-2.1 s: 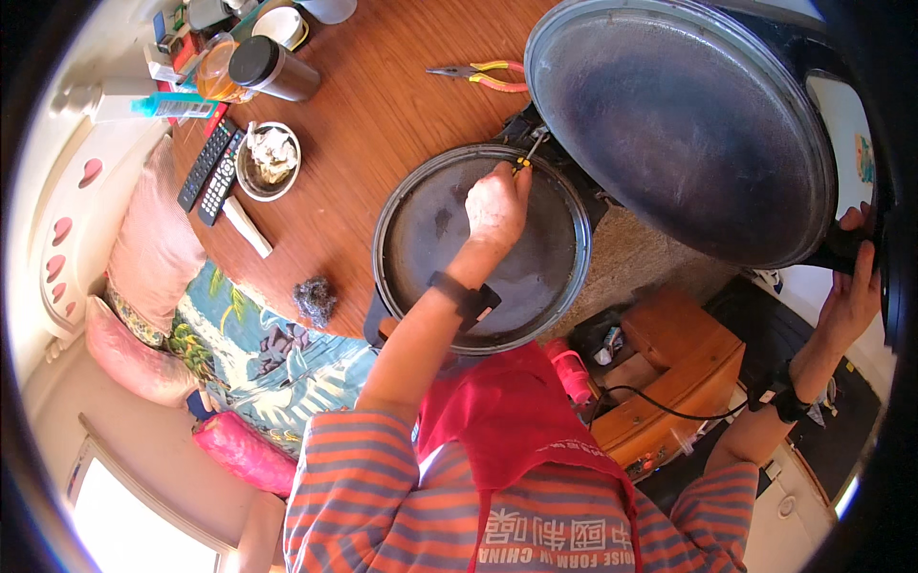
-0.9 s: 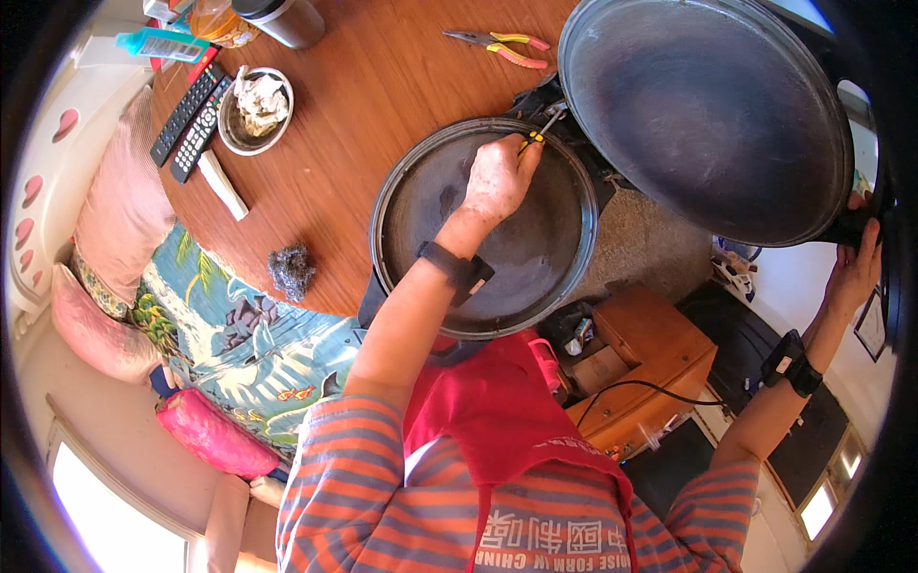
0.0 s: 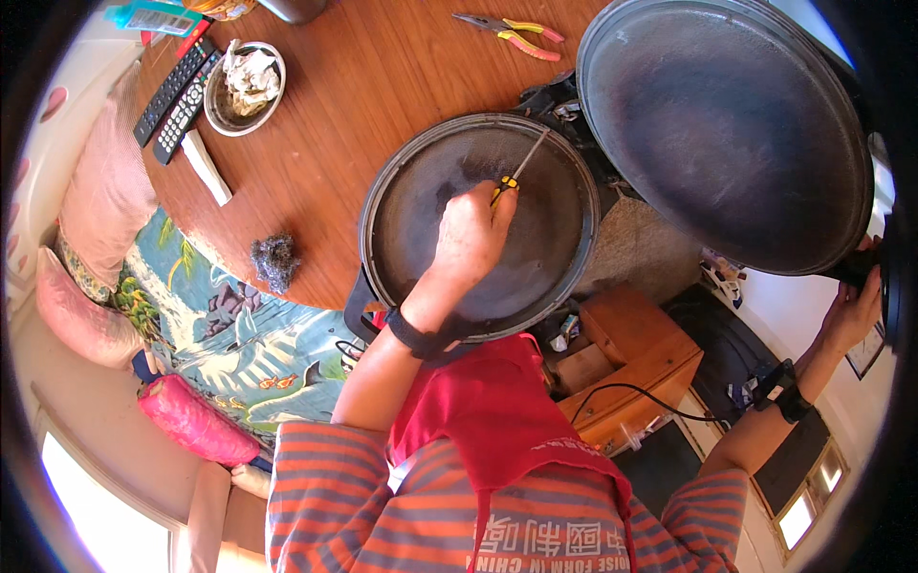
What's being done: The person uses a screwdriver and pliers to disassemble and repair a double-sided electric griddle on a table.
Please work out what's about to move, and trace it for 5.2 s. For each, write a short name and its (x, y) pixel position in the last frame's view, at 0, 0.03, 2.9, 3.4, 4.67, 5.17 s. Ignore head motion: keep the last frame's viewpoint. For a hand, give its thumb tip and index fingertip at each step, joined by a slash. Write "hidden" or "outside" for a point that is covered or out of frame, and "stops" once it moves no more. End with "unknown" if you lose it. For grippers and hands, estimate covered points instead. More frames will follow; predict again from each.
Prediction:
yellow and black screwdriver: (512, 179) (511, 179) (538, 128) (526, 130) (506, 126) (515, 124)
left hand: (513, 190)/(498, 203) (510, 190)/(495, 202) (523, 128)/(497, 144) (527, 141)/(515, 159) (510, 132)/(504, 154) (514, 136)/(481, 137)

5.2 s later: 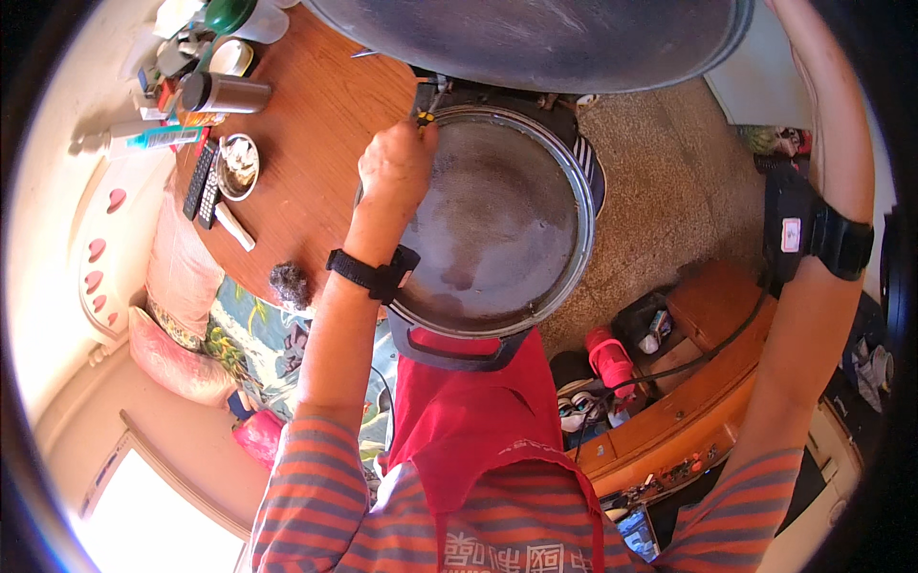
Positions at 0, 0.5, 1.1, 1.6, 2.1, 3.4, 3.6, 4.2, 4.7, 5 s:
yellow and black screwdriver: (426, 116) (421, 154) (382, 152) (497, 212) (511, 189) (534, 160) (526, 149) (519, 147) (510, 149) (511, 150)
round hinged lid of the electric griddle: hidden hidden (505, 5) (543, 28) (547, 20) (490, 58) (493, 61) (509, 21) outside outside
left hand: (426, 126)/(406, 140) (421, 163)/(412, 184) (385, 167)/(381, 177) (503, 231)/(486, 242) (518, 204)/(502, 216) (539, 174)/(531, 190) (534, 167)/(522, 178) (522, 161)/(515, 171) (513, 164)/(503, 169) (514, 166)/(502, 170)

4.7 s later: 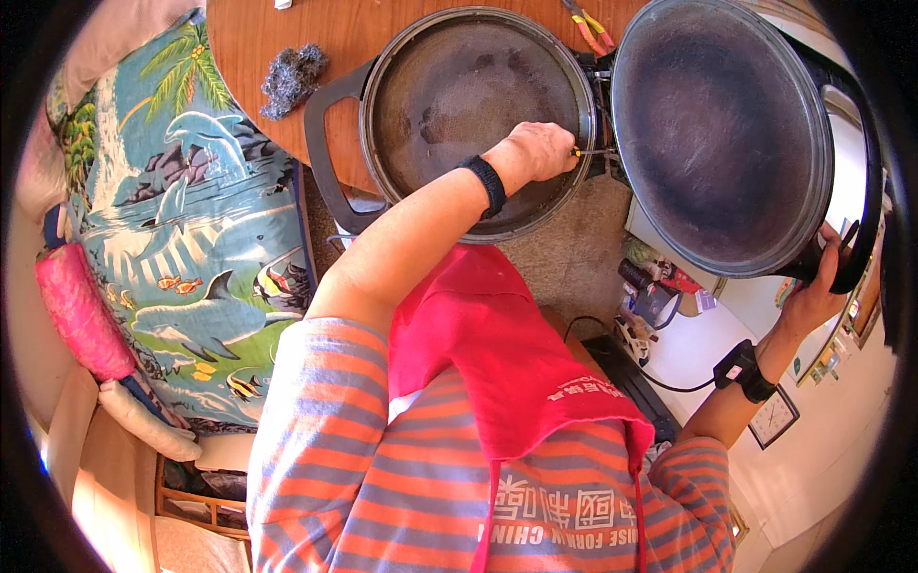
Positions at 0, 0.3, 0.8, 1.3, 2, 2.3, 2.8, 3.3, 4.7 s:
yellow and black screwdriver: (579, 152) (581, 154) (580, 157) (579, 159) (578, 161) (583, 160) (579, 160) (576, 163) (588, 171)
left hand: (575, 163)/(554, 155) (576, 165)/(555, 156) (575, 166)/(553, 160) (573, 169)/(551, 166) (574, 171)/(551, 169) (580, 169)/(557, 167) (573, 171)/(552, 168) (569, 175)/(549, 170) (573, 182)/(563, 178)
right hand: (831, 249)/(827, 227) (839, 228)/(835, 213) (834, 225)/(830, 211) (827, 236)/(826, 221) (830, 283)/(846, 267) (824, 273)/(857, 244) (838, 239)/(842, 222) (832, 249)/(845, 229) (788, 300)/(828, 274)

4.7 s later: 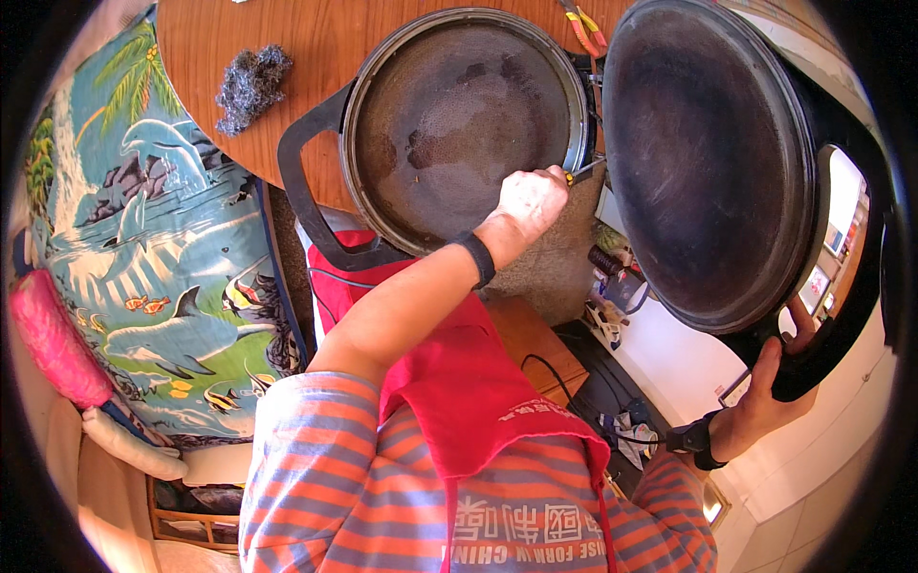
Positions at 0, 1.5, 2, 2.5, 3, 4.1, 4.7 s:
yellow and black screwdriver: (572, 176) (573, 181) (575, 170) (581, 160) (581, 159) (556, 158) (561, 165)
left hand: (557, 187)/(546, 183) (561, 195)/(546, 195) (552, 181)/(548, 180) (560, 171)/(550, 169) (572, 170)/(554, 156) (547, 169)/(529, 159) (552, 177)/(534, 167)
right hand: (776, 332)/(815, 308) (794, 324)/(819, 306) (771, 341)/(810, 326) (805, 312)/(835, 287) (822, 284)/(841, 257) (807, 237)/(808, 220) (801, 244)/(805, 226)

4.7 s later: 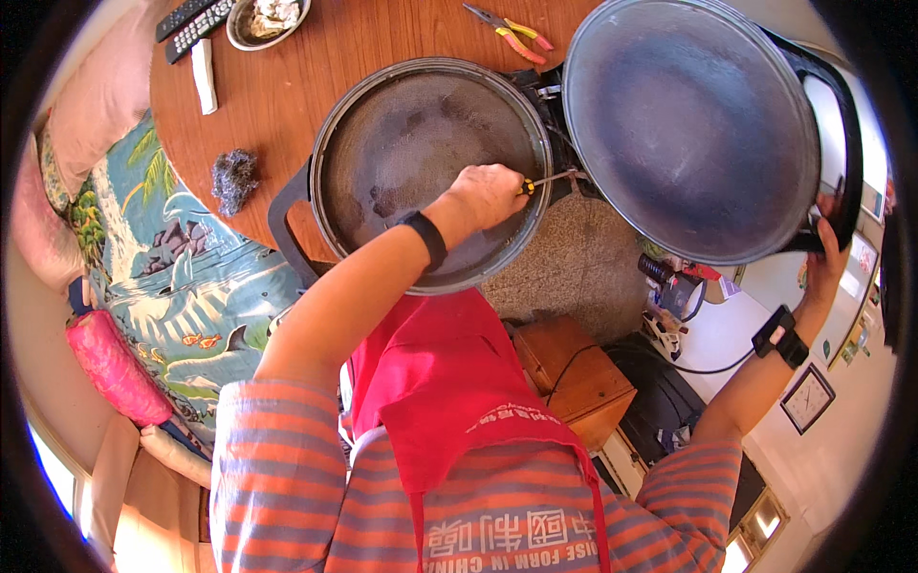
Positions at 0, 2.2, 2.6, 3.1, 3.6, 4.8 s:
yellow and black screwdriver: (532, 185) (531, 183) (526, 179) (519, 175) (496, 179) (547, 131)
round hinged lid of the electric griddle: (693, 129) (684, 129) (682, 113) (682, 113) (682, 113) (681, 57)
left hand: (523, 200)/(506, 192) (529, 196)/(509, 191) (524, 192)/(499, 187) (503, 186)/(493, 191) (549, 147)/(531, 143) unknown
right hand: (823, 217)/(826, 192) (837, 257)/(833, 234) (606, 284)/(598, 278) (521, 190)/(507, 190) (509, 167)/(497, 174) (554, 128)/(530, 147)

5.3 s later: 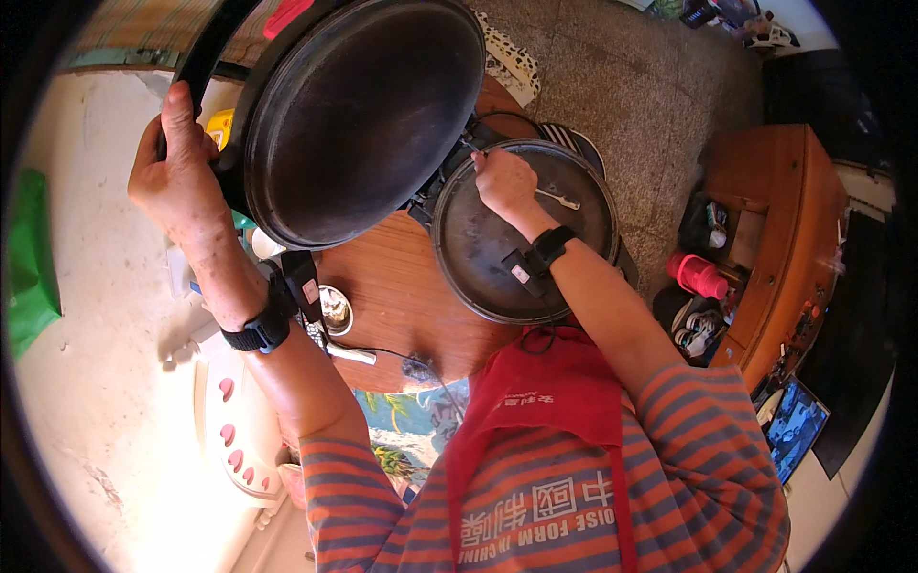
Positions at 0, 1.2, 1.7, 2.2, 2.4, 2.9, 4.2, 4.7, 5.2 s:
yellow and black screwdriver: (478, 155) (470, 161) (467, 162) (469, 154) (480, 163) (511, 174) (505, 145) (494, 155) (488, 137)
round hinged lid of the electric griddle: (361, 117) (345, 118) (332, 117) (337, 115) (339, 118) (330, 127) (304, 142) (312, 142) (322, 145)
left hand: (182, 85)/(196, 105) (174, 69)/(183, 92) (180, 63)/(185, 92) (178, 60)/(189, 82) (185, 59)/(191, 86) (156, 95)/(171, 115) (87, 160)/(106, 169) (111, 148)/(127, 157) (125, 136)/(132, 127)
right hand: (476, 156)/(492, 170) (462, 166)/(479, 175) (465, 167)/(479, 174) (466, 168)/(478, 174) (473, 169)/(485, 181) (502, 178)/(515, 184) (509, 158)/(510, 146) (498, 162)/(499, 152) (493, 150)/(496, 150)

